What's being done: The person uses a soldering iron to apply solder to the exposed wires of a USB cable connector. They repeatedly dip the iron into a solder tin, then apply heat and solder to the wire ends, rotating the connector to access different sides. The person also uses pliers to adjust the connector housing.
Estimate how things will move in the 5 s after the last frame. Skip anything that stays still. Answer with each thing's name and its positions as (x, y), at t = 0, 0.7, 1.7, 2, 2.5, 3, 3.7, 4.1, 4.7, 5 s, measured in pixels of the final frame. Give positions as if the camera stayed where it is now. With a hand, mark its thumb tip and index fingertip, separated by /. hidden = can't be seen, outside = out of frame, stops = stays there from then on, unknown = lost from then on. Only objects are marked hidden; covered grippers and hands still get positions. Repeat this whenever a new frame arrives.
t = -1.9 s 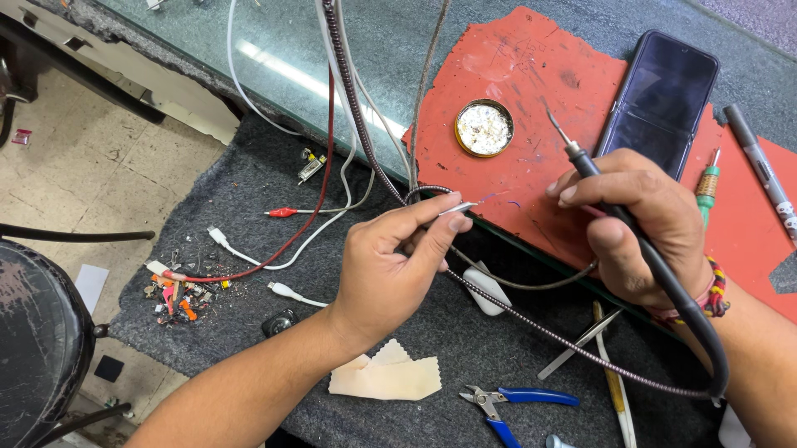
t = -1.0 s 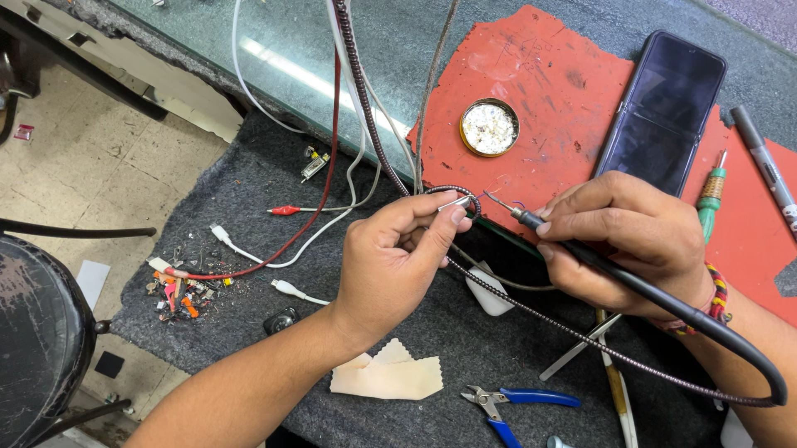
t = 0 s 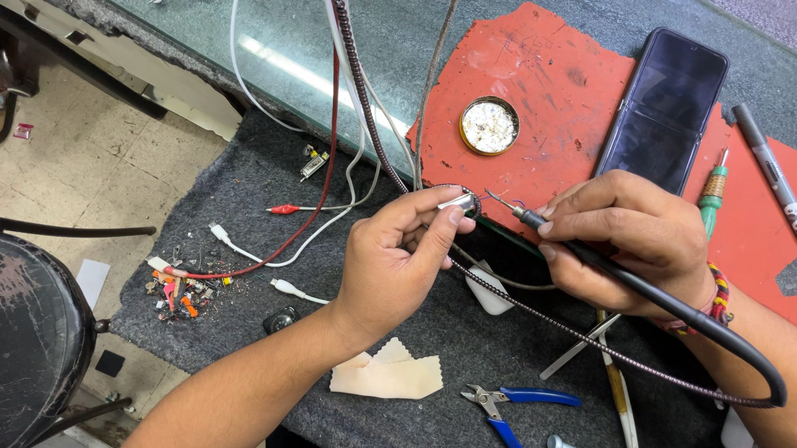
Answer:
black soldering iron: (606, 265) (608, 268) (607, 268) (607, 268) (624, 267) (606, 240) (614, 228) (638, 207) (621, 231) (606, 262)
small white-silver connector with wires: (457, 203) (461, 199) (463, 197) (464, 199) (461, 197) (483, 223) (488, 235) (483, 228) (467, 206) (464, 203)
left hand: (455, 217)/(461, 191) (456, 219)/(463, 194) (457, 222)/(466, 198) (456, 222)/(467, 200) (456, 221)/(464, 199) (481, 250)/(487, 219) (482, 263)/(487, 240) (478, 260)/(484, 233) (465, 231)/(471, 206) (463, 227)/(469, 203)
right hand: (548, 243)/(550, 226) (548, 246)/(549, 229) (548, 244)/(549, 230) (548, 244)/(548, 230) (569, 242)/(576, 223) (532, 241)/(567, 230) (552, 215)/(588, 215) (566, 196)/(609, 191) (593, 251)/(564, 188) (549, 243)/(559, 225)

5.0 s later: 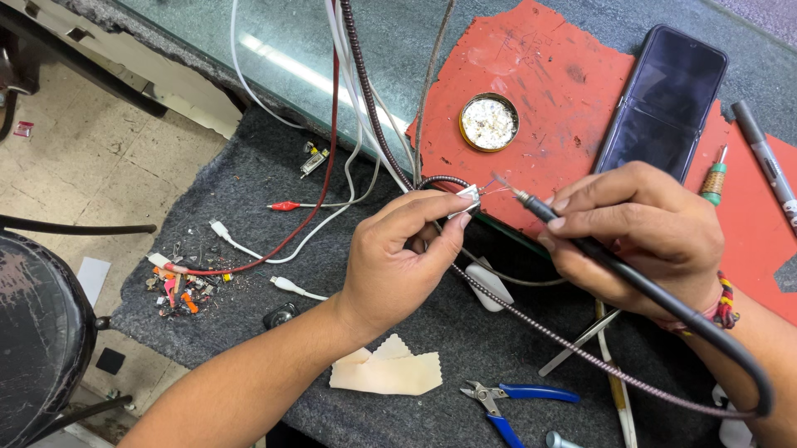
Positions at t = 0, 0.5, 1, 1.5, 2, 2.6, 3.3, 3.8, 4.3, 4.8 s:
black soldering iron: (606, 259) (607, 266) (622, 257) (597, 249) (594, 259) (610, 236) (610, 271) (598, 269) stops
small white-silver connector with wires: (464, 200) (467, 201) (472, 205) (498, 238) (502, 247) (496, 240) (453, 198) stops
left hand: (463, 225)/(469, 201) (463, 226)/(470, 202) (467, 231)/(475, 209) (488, 260)/(498, 242) (490, 272)/(503, 256) (484, 265)/(492, 241) (436, 199)/(438, 203) (438, 202)/(441, 205) stops
right hand: (550, 240)/(559, 222) (545, 245)/(562, 233) (556, 228)/(575, 216) (533, 238)/(555, 229) (536, 245)/(556, 239) (546, 224)/(573, 215) (550, 251)/(547, 233) (538, 254)/(532, 232) (542, 257)/(538, 238) (540, 256)/(535, 237)

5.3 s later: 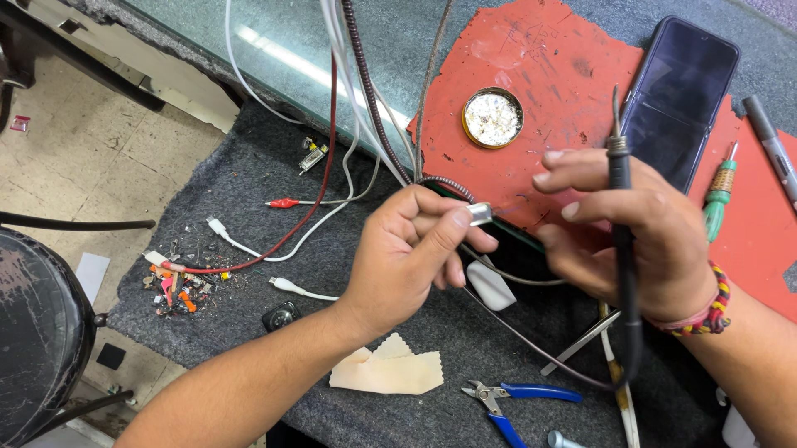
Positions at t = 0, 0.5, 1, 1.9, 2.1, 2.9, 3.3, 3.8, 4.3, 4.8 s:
black soldering iron: (623, 230) (602, 248) (601, 245) (684, 177) (667, 211) (600, 288) stops
small white-silver connector with wires: (477, 214) (503, 240) (506, 240) (462, 210) (470, 210) (462, 200) (468, 204) (462, 199) stops
left hand: (456, 215)/(463, 218) (484, 245)/(490, 242) (486, 250)/(490, 245) (442, 215)/(445, 215) (447, 215)/(451, 214) (439, 203)/(445, 193) (443, 205)/(469, 190) (454, 217)/(470, 190) stops
right hand: (548, 229)/(584, 207) (535, 235)/(581, 234) (537, 235)/(582, 230) (604, 167)/(654, 151) (610, 199)/(640, 182) (543, 263)/(553, 250) (539, 264)/(548, 252) (541, 261)/(550, 248) (540, 262)/(552, 246) (538, 265)/(551, 254)

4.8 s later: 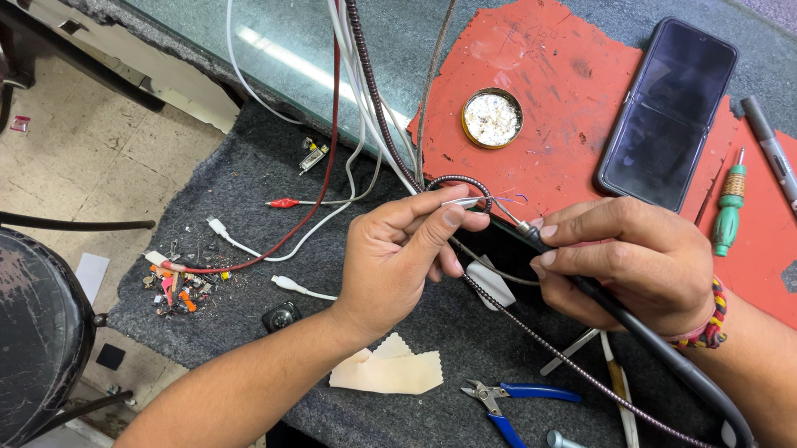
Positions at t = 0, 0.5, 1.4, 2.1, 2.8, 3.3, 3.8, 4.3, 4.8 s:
black soldering iron: (596, 291) (594, 295) (607, 268) (629, 243) (642, 230) (632, 237) (641, 249) (636, 253) (622, 253)
small white-silver connector with wires: (461, 203) (462, 204) (496, 250) (475, 235) (485, 232) (478, 229) (475, 228) (477, 231) (475, 236)
left hand: (450, 213)/(468, 191) (454, 215)/(471, 194) (492, 270)/(501, 238) (471, 247)/(483, 224) (478, 257)/(487, 221) (465, 246)/(484, 228) (462, 241)/(483, 230) (464, 241)/(487, 236) (464, 243)/(484, 244)
right hand: (538, 265)/(551, 254) (538, 271)/(554, 263) (531, 243)/(576, 248) (570, 211)/(604, 212) (561, 212)/(615, 207) (555, 214)/(604, 213) (565, 222)/(611, 224) (560, 223)/(602, 225) (547, 240)/(589, 232)

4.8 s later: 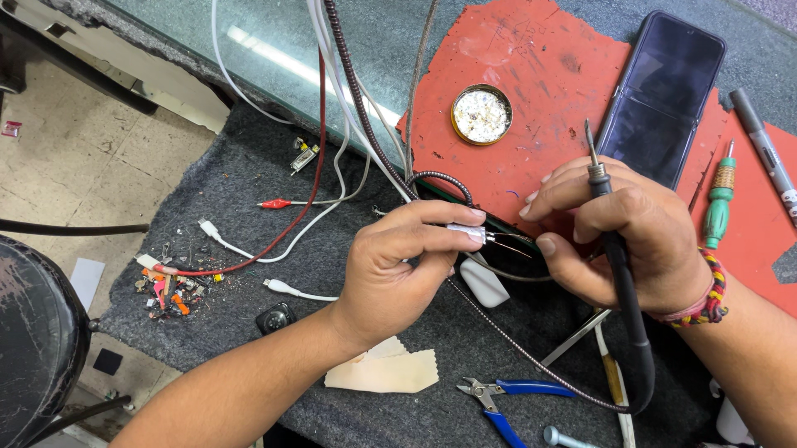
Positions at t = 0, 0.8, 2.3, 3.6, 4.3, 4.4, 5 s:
black soldering iron: (615, 249) (624, 248) (596, 273) (594, 277) (613, 259) (612, 255) (602, 275)
small white-silver connector with wires: (468, 234) (460, 219) (452, 211) stops
left hand: (458, 241)/(478, 241) (464, 233)/(469, 210) (455, 223)/(458, 201) stops
right hand: (541, 237)/(582, 228) (542, 226)/(591, 223) (526, 264)/(563, 252) (524, 273)/(563, 261) (537, 242)/(577, 233) (537, 239)/(578, 231) (529, 251)/(562, 247)

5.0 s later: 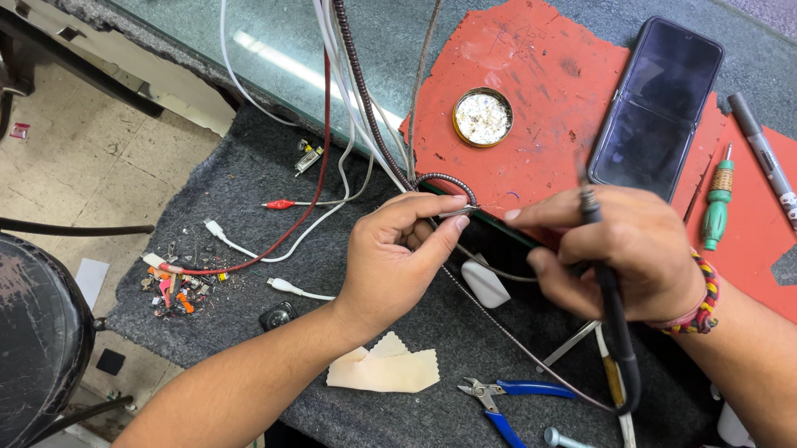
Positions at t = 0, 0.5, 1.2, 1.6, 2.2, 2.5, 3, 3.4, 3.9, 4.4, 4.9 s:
black soldering iron: (604, 274) (613, 242) (596, 251) (627, 250) (594, 251) (602, 248) (616, 254) (608, 256) (597, 257) (592, 258) (617, 238)
small white-silver connector with wires: (455, 212) (457, 215) (458, 212) (457, 212) (460, 215) (459, 215) (458, 213) (463, 221) (485, 255) (478, 238) (478, 227)
left hand: (459, 225)/(465, 203) (462, 229)/(468, 209) (458, 227)/(462, 209) (457, 226)/(461, 209) (458, 228)/(464, 212) (460, 229)/(464, 211) (460, 229)/(464, 208) (463, 237)/(469, 216) (478, 264)/(492, 248) (480, 255)/(488, 232) (478, 247)/(485, 220)
right hand: (530, 250)/(564, 245) (543, 214)/(582, 216) (532, 223)/(569, 222) (551, 215)/(594, 221) (530, 228)/(565, 224) (535, 221)/(572, 222) (543, 231)/(582, 226) (532, 236)/(575, 225) (523, 237)/(569, 231) (518, 249)/(568, 235) (539, 222)/(595, 221)

